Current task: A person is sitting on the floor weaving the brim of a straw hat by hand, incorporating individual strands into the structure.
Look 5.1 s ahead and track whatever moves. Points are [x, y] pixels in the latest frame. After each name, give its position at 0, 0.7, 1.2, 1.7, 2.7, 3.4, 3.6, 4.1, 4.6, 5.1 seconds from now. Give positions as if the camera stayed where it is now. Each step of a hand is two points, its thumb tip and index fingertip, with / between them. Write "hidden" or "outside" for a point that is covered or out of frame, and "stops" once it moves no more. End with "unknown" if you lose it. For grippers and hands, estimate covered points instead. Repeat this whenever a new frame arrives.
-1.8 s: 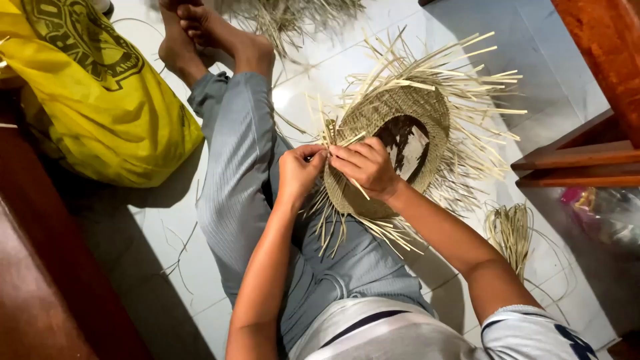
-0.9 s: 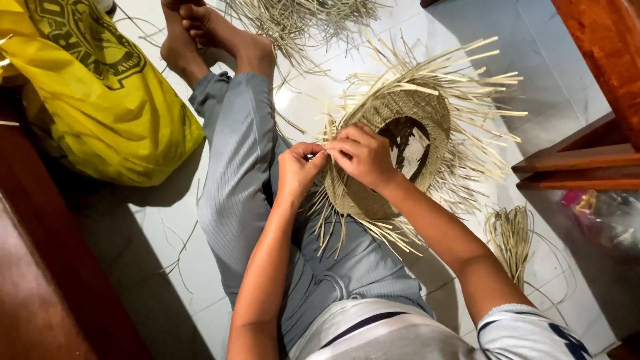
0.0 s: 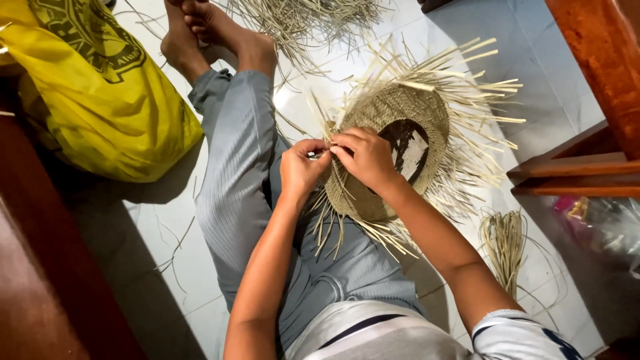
partly woven straw hat: [393, 151] [386, 148] [385, 168] [378, 168] [372, 181] [375, 172] [374, 176] [367, 172] [372, 155] [375, 159]
left hand: [329, 153]/[327, 149] [327, 157]/[323, 156] [327, 159]/[325, 166] [324, 161]/[321, 161] [320, 172]/[317, 170] [304, 166]/[305, 167] [308, 171]/[310, 168] [312, 162]/[315, 160] stops
right hand: [335, 148]/[333, 142] [382, 144]/[371, 158] [333, 160]/[327, 153] [332, 161]/[326, 153] [312, 207]/[305, 205] [326, 169]/[323, 169] [326, 163]/[326, 160] [375, 128]/[381, 129] [330, 159]/[332, 158] [324, 168]/[323, 161]

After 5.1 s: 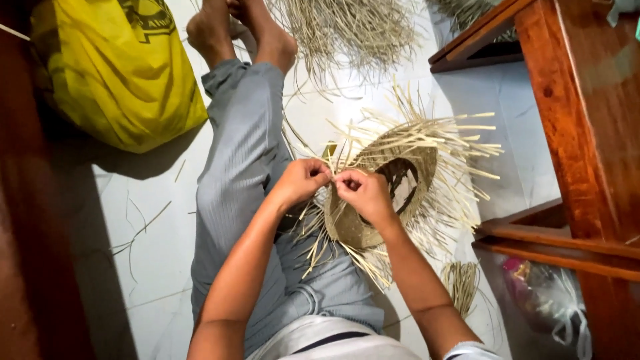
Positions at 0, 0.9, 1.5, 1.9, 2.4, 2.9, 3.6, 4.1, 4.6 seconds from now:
partly woven straw hat: [385, 190] [386, 187] [383, 191] [383, 194] [381, 199] [382, 204] [379, 196] [380, 196] [380, 204]
left hand: [327, 178]/[327, 179] [326, 177]/[329, 172] [326, 179]/[327, 172] [329, 174]/[329, 172] [328, 176]/[324, 177] [327, 181]/[329, 172] [328, 174]/[327, 180] [332, 175]/[328, 174] [327, 182]/[320, 192]
right hand: [335, 187]/[336, 181] [330, 172]/[331, 167] [331, 167]/[332, 161] [342, 185]/[336, 186] [325, 163]/[323, 162] [337, 180]/[338, 169] [348, 182]/[343, 188] [338, 174]/[333, 164] [322, 215]/[315, 213]

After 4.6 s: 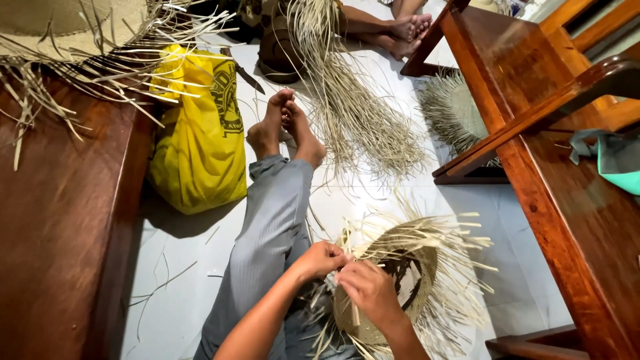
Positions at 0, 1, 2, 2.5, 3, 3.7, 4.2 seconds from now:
left hand: [346, 259]/[339, 268] [331, 260]/[332, 261] [341, 262]/[338, 264] [340, 261]/[342, 259] [341, 259]/[343, 257] [340, 257]/[342, 258] [338, 258]/[338, 254]
right hand: [342, 283]/[337, 280] [348, 269]/[346, 270] [366, 256]/[370, 256] [343, 257]/[347, 256] [351, 257]/[345, 254] [356, 264]/[348, 262] [346, 244]/[349, 240]

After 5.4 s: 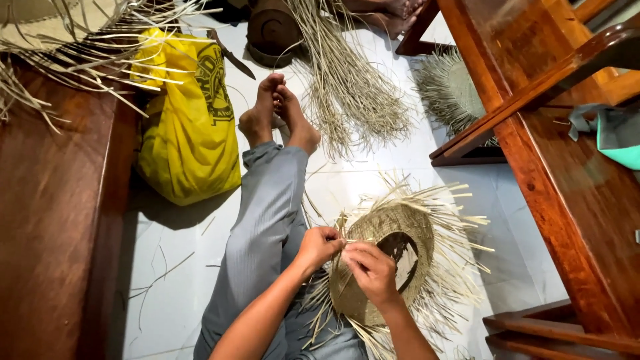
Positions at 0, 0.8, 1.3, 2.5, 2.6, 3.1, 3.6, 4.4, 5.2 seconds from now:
right hand: [347, 260]/[343, 252] [345, 248]/[346, 244] [320, 271]/[324, 275] [349, 250]/[353, 249] [350, 246]/[355, 247] [363, 251]/[367, 241] [347, 248]/[343, 247] [349, 255]/[351, 258] [349, 261]/[350, 261]

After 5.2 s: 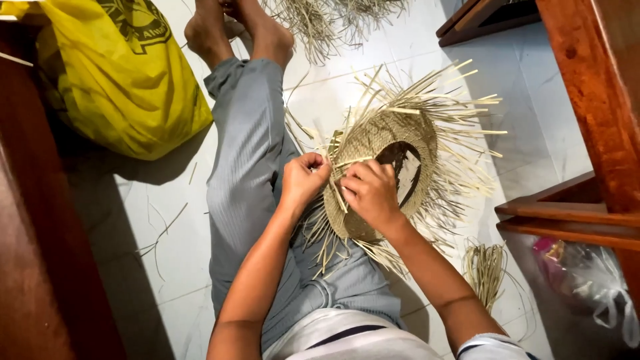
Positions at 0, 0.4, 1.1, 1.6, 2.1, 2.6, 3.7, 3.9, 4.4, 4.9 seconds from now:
right hand: [342, 186]/[343, 186] [340, 165]/[341, 160] [318, 195]/[313, 194] [322, 188]/[329, 184] [340, 165]/[346, 164] [362, 159]/[362, 158] [334, 165]/[335, 165] [339, 172]/[337, 172] [339, 164]/[340, 163] [354, 175]/[349, 172]

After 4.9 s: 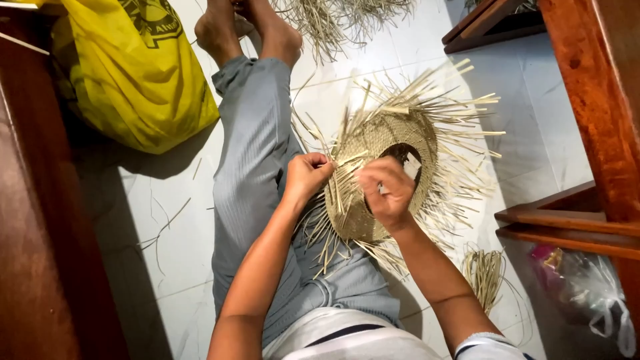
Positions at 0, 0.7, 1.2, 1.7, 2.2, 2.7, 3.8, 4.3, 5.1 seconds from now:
left hand: [330, 170]/[330, 170] [331, 171]/[331, 174] [323, 172]/[323, 170] [316, 175]/[319, 174] [314, 176]/[316, 174] [243, 173]/[245, 168] [338, 137]/[339, 130] [259, 109]/[251, 95] [322, 185]/[323, 187]
right hand: [359, 176]/[355, 173] [340, 172]/[336, 172] [300, 210]/[306, 214] [329, 185]/[332, 182] [406, 129]/[400, 132] [419, 165]/[428, 161] [410, 173]/[427, 170] [406, 176]/[408, 168] [329, 201]/[332, 195]

